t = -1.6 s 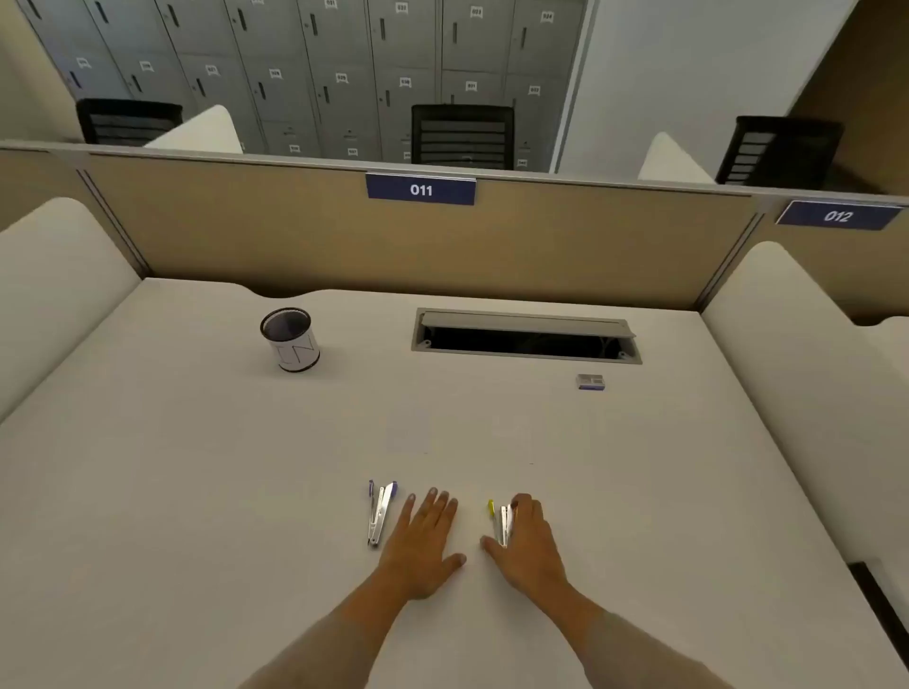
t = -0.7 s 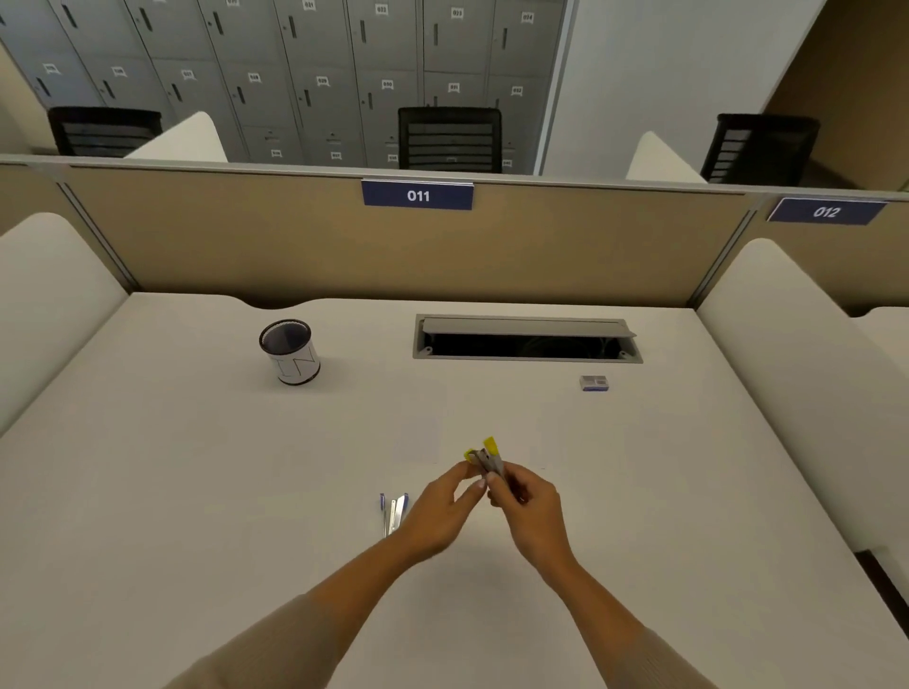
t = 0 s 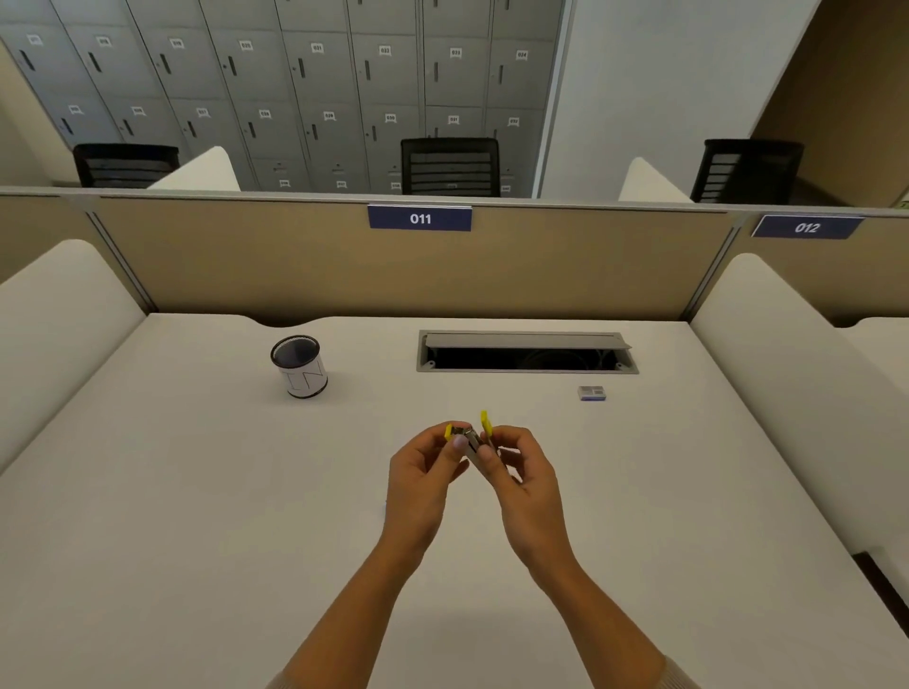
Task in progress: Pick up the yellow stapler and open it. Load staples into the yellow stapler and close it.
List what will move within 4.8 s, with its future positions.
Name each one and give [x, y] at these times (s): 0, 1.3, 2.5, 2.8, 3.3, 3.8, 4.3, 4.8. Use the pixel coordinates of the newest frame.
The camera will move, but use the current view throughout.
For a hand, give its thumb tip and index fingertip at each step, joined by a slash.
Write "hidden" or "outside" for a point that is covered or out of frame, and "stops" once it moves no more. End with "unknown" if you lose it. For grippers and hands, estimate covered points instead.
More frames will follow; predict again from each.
yellow stapler: [472, 440] [483, 453] [461, 448] [458, 453] [455, 459] [462, 465] [461, 461] [438, 474]
left hand: [461, 435]/[471, 423] [443, 423]/[442, 406] [456, 426]/[479, 423] [449, 426]/[468, 415] [442, 424]/[466, 428] [444, 432]/[473, 436] [444, 423]/[469, 424] [433, 406]/[459, 431]
right hand: [481, 445]/[482, 435] [518, 425]/[502, 421] [469, 418]/[473, 387] [452, 427]/[447, 385] [443, 428]/[443, 400] [445, 435]/[450, 423] [442, 425]/[442, 402] [435, 438]/[445, 402]

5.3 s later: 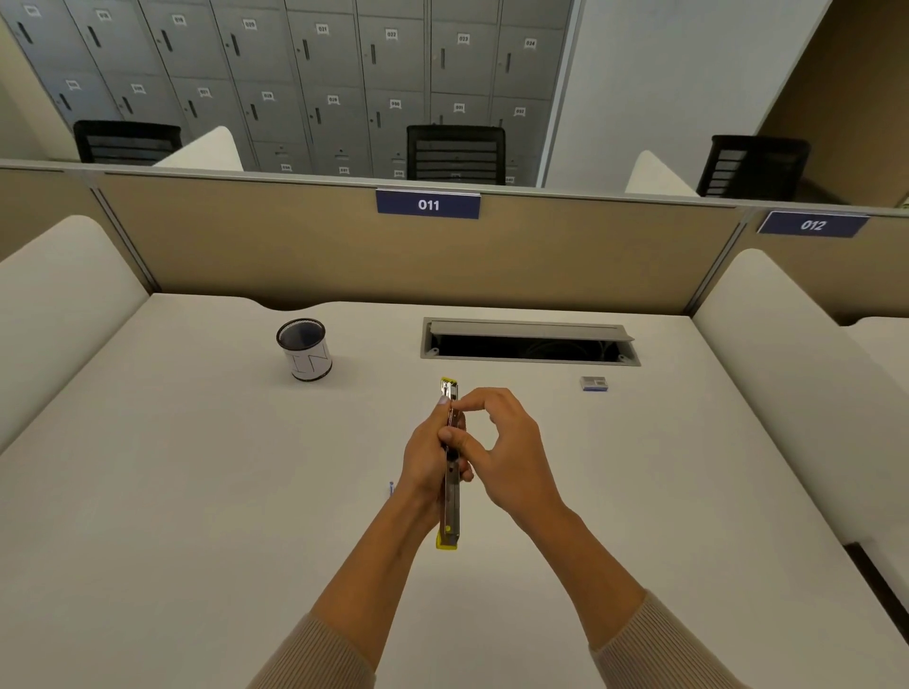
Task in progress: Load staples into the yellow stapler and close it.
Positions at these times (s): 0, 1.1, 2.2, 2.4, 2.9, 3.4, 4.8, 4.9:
yellow stapler: [450, 463] [430, 444] [527, 450] [533, 458] [535, 469] [470, 451] [477, 441] [477, 441]
left hand: [443, 398]/[468, 419] [427, 376]/[459, 404] [537, 446]/[506, 462] [539, 453]/[509, 464] [542, 465]/[506, 476] [488, 396]/[496, 435] [478, 389]/[492, 419] [478, 390]/[492, 420]
right hand: [445, 426]/[452, 407] [448, 447]/[451, 424] [505, 465]/[492, 449] [507, 468]/[494, 453] [506, 473]/[495, 460] [510, 446]/[491, 441] [488, 428]/[494, 415] [488, 426]/[498, 412]

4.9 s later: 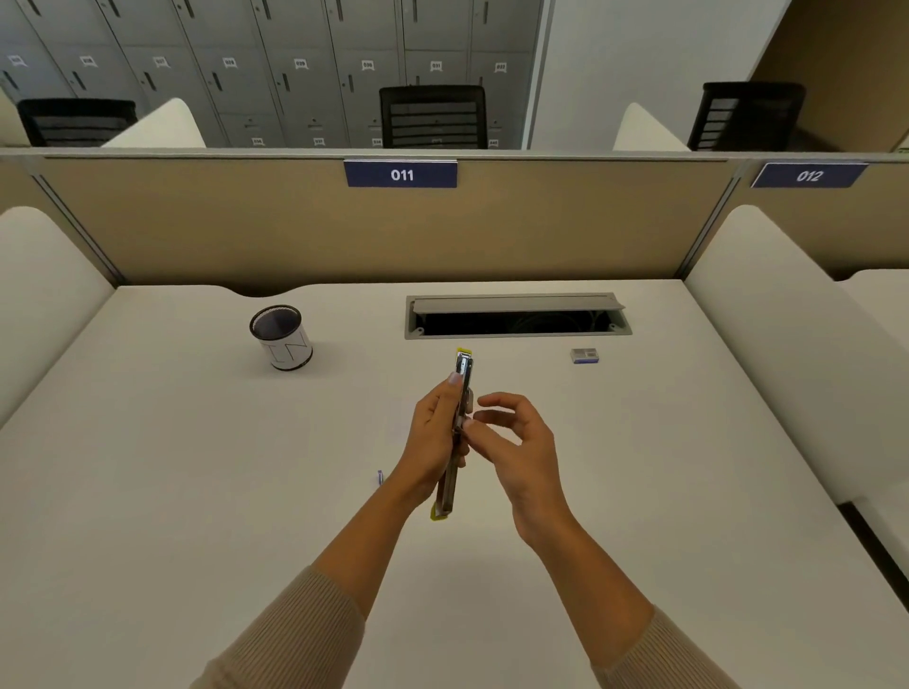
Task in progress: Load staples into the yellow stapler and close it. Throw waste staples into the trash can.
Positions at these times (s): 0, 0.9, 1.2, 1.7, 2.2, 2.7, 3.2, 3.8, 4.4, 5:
yellow stapler: [456, 435] [452, 449] [452, 459] [453, 461] [460, 482] [471, 512] [475, 517] stops
bit of waste staples: hidden hidden hidden [493, 419] [503, 446] [498, 472] [498, 477] [412, 447] [298, 337] [284, 300]
left hand: [458, 377]/[475, 407] [464, 384]/[470, 428] [468, 394]/[477, 439] [468, 400]/[479, 439] [464, 439]/[463, 460] [467, 482]/[464, 504] [468, 481]/[456, 506] [325, 482]/[313, 454] [287, 452]/[261, 429] [302, 443]/[275, 414]
right hand: [470, 415]/[480, 399] [466, 428]/[458, 421] [468, 441]/[466, 438] [504, 411]/[497, 417] [507, 448]/[507, 451] [500, 483]/[513, 476] [499, 485]/[497, 472] [416, 454]/[412, 447] [299, 340]/[301, 338] [289, 302]/[285, 301]

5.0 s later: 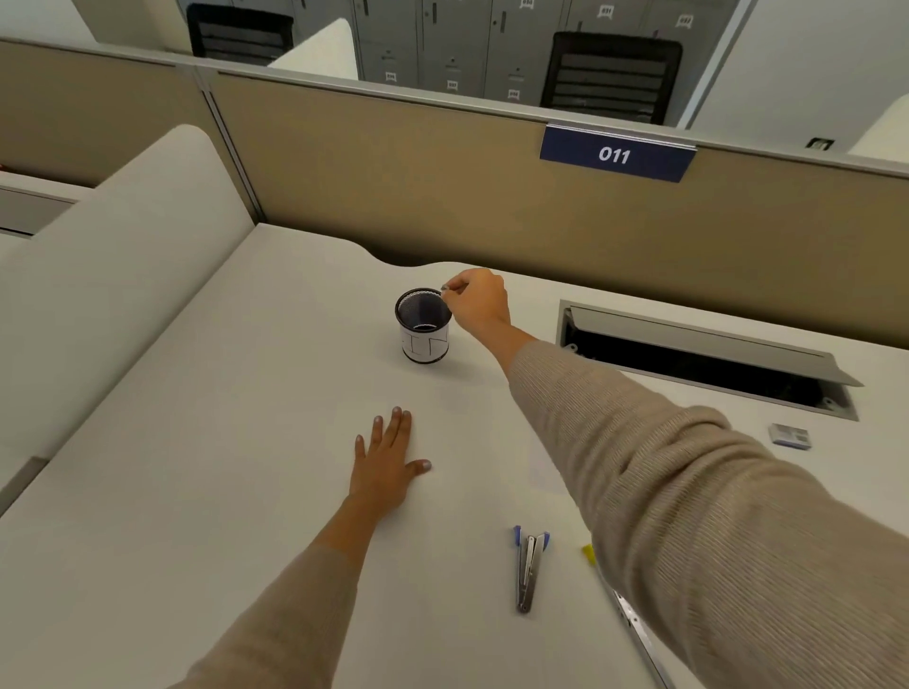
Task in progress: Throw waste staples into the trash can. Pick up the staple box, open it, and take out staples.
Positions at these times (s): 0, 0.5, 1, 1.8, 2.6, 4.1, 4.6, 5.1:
small blue and white staple box: [790, 436] [790, 436] [790, 436] [790, 436] [790, 436] [790, 571] [771, 685] outside
left hand: [428, 457]/[402, 413] [426, 456]/[401, 412] [419, 465]/[416, 425] [644, 672]/[630, 571] [732, 581]/[707, 509] [806, 624]/[776, 540] outside/[764, 651] outside/[741, 648]
right hand: [450, 294]/[444, 292] [457, 301]/[453, 293] [502, 393]/[492, 386] [697, 620]/[693, 603] [795, 502]/[807, 455] [835, 574]/[810, 560] outside/[810, 672] outside/[773, 687]

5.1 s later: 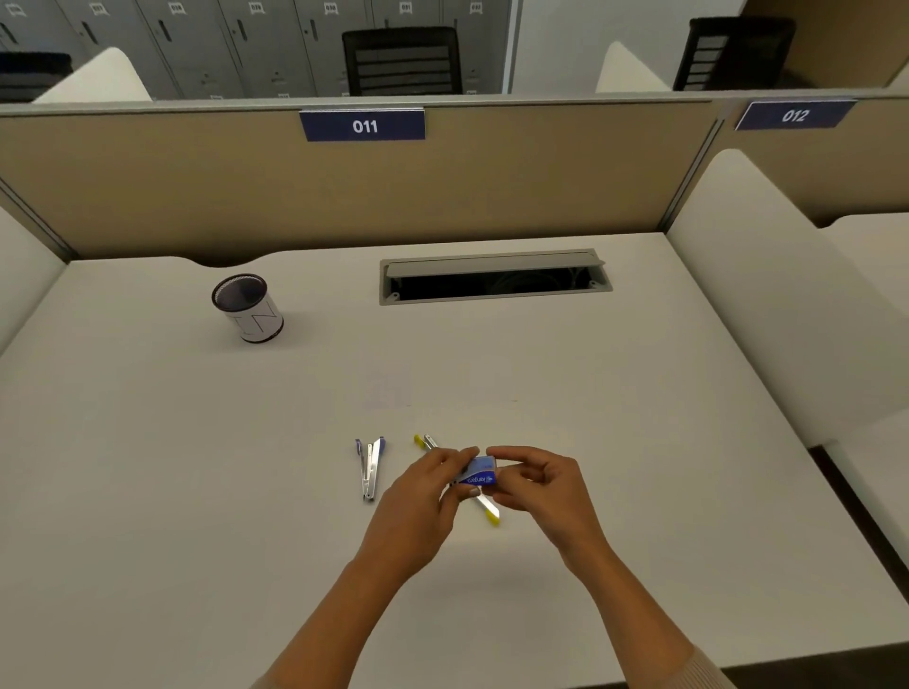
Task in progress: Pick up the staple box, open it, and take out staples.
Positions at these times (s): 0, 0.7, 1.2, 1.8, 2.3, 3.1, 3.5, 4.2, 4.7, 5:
small blue and white staple box: [479, 472] [456, 467] [453, 456] [457, 450] [451, 457] [448, 457] [447, 460] stops
left hand: [469, 479]/[474, 440] [461, 477]/[449, 440] [435, 446]/[451, 439] [437, 444]/[451, 440] [428, 446]/[446, 437] [430, 454]/[425, 432] [426, 457]/[406, 443] [454, 454]/[447, 443] stops
right hand: [494, 471]/[487, 451] [477, 462]/[471, 446] [472, 456]/[468, 441] [467, 463]/[472, 442] [476, 470]/[466, 454] [466, 468]/[470, 430] [465, 476]/[467, 443] [477, 475]/[475, 446] [499, 464]/[490, 446] [496, 465]/[477, 460]

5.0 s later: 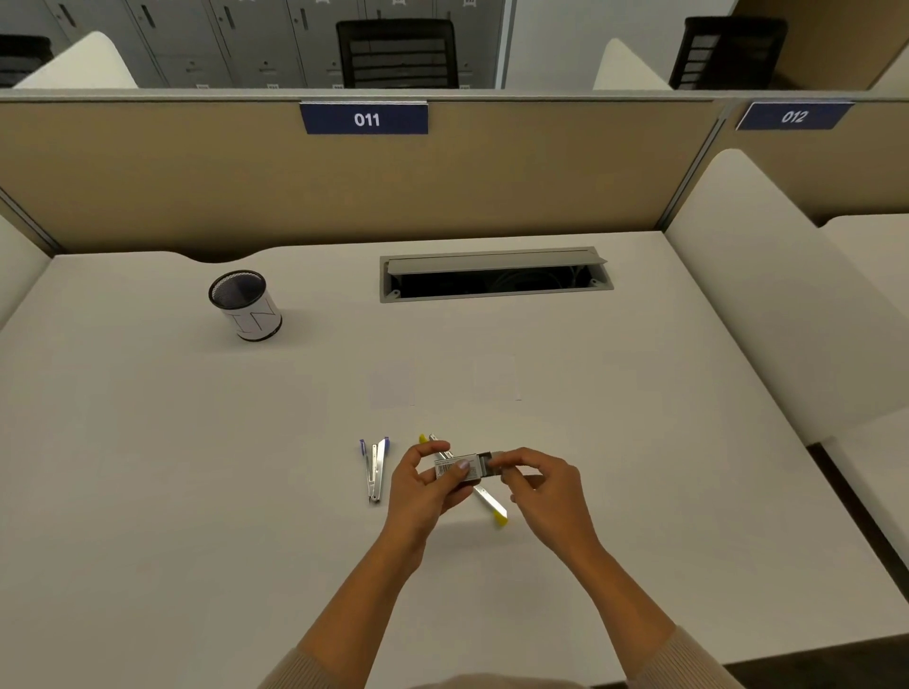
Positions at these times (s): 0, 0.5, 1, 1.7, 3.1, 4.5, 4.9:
small blue and white staple box: [463, 467] [463, 474] [463, 472] [463, 474] [466, 479] [472, 481] [479, 478]
strip of new staples: hidden hidden hidden [501, 455] hidden [496, 472] [528, 453]
left hand: [466, 461]/[451, 446] [468, 468]/[451, 450] [465, 466]/[450, 451] [465, 467]/[449, 454] [471, 474]/[454, 458] [477, 475]/[461, 459] [474, 475]/[464, 463]
right hand: [508, 466]/[489, 462] [481, 472]/[494, 470] [491, 466]/[496, 467] [504, 452]/[504, 458] [488, 482]/[483, 459] [501, 477]/[494, 467] [537, 450]/[534, 444]

